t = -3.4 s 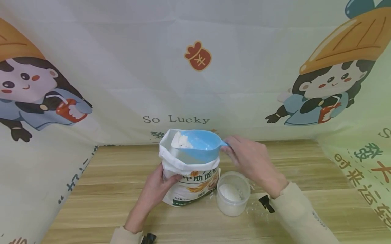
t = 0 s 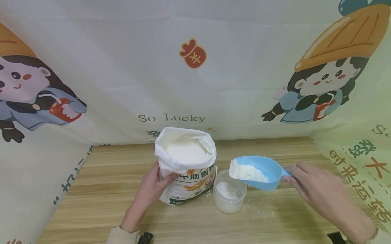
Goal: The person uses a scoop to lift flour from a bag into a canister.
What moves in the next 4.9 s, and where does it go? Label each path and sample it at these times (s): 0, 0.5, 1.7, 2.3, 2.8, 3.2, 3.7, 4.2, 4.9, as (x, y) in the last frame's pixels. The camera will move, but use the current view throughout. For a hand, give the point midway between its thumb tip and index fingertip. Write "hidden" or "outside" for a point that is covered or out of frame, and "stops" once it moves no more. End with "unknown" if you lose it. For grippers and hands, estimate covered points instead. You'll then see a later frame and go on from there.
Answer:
blue plastic scoop: (260, 171) (259, 178) (254, 177) (252, 177) (248, 176) (244, 176) (244, 174) (249, 176) (243, 151)
right hand: (271, 172) (268, 175) (263, 170) (260, 169) (256, 169) (255, 167) (256, 166) (261, 171) (258, 153)

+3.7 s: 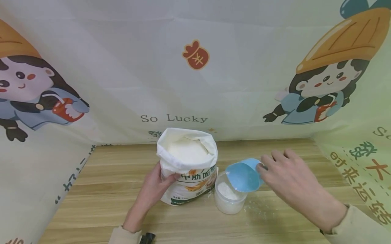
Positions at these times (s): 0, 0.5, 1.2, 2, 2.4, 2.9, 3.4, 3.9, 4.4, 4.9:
blue plastic scoop: (245, 175) (251, 177) (244, 151) (214, 145) (206, 148) (202, 152) (200, 153) (198, 154) (196, 153) (193, 152)
right hand: (257, 167) (263, 172) (260, 154) (230, 145) (220, 145) (212, 148) (215, 150) (214, 150) (209, 150) (206, 149)

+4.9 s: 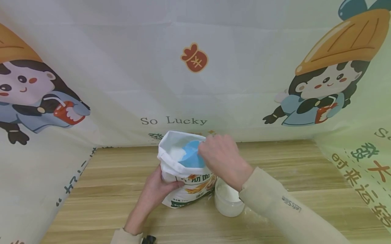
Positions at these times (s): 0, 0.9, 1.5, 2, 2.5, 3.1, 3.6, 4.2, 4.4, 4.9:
blue plastic scoop: (192, 155) (190, 153) (189, 152) (189, 151) (189, 149) (193, 147) (201, 143) (217, 142) (224, 142) (254, 145)
right hand: (206, 151) (197, 150) (197, 149) (199, 149) (201, 150) (208, 148) (216, 146) (232, 146) (239, 147) (266, 150)

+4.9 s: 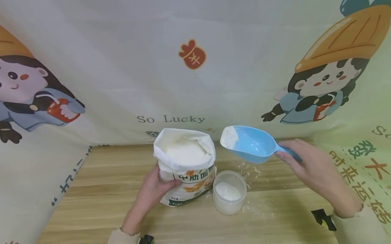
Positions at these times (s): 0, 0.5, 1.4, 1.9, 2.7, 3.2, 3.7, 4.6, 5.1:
blue plastic scoop: (252, 143) (266, 159) (259, 175) (256, 178) (250, 179) (248, 177) (248, 177) (248, 150) (215, 143)
right hand: (265, 149) (277, 162) (272, 172) (266, 173) (260, 175) (261, 171) (257, 172) (264, 155) (233, 144)

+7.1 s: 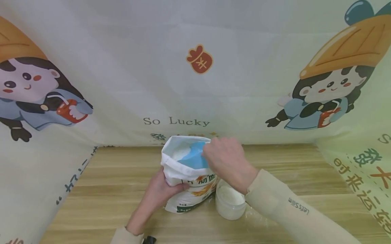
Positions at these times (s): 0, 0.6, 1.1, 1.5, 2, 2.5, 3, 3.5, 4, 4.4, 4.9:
blue plastic scoop: (195, 156) (193, 155) (193, 155) (193, 154) (194, 152) (197, 150) (203, 148) (217, 141) (241, 143) (252, 159) (259, 175)
right hand: (210, 154) (201, 154) (203, 155) (204, 155) (206, 153) (212, 153) (218, 152) (232, 149) (255, 152) (265, 165) (271, 176)

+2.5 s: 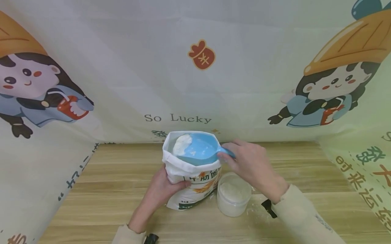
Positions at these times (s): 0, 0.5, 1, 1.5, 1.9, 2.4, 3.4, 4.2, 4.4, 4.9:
blue plastic scoop: (199, 147) (204, 145) (219, 139) (243, 141) (254, 157) (261, 172) (254, 178) (258, 175) (261, 174) (264, 163)
right hand: (214, 151) (219, 150) (234, 146) (257, 150) (267, 163) (273, 174) (268, 174) (274, 176) (274, 176) (278, 170)

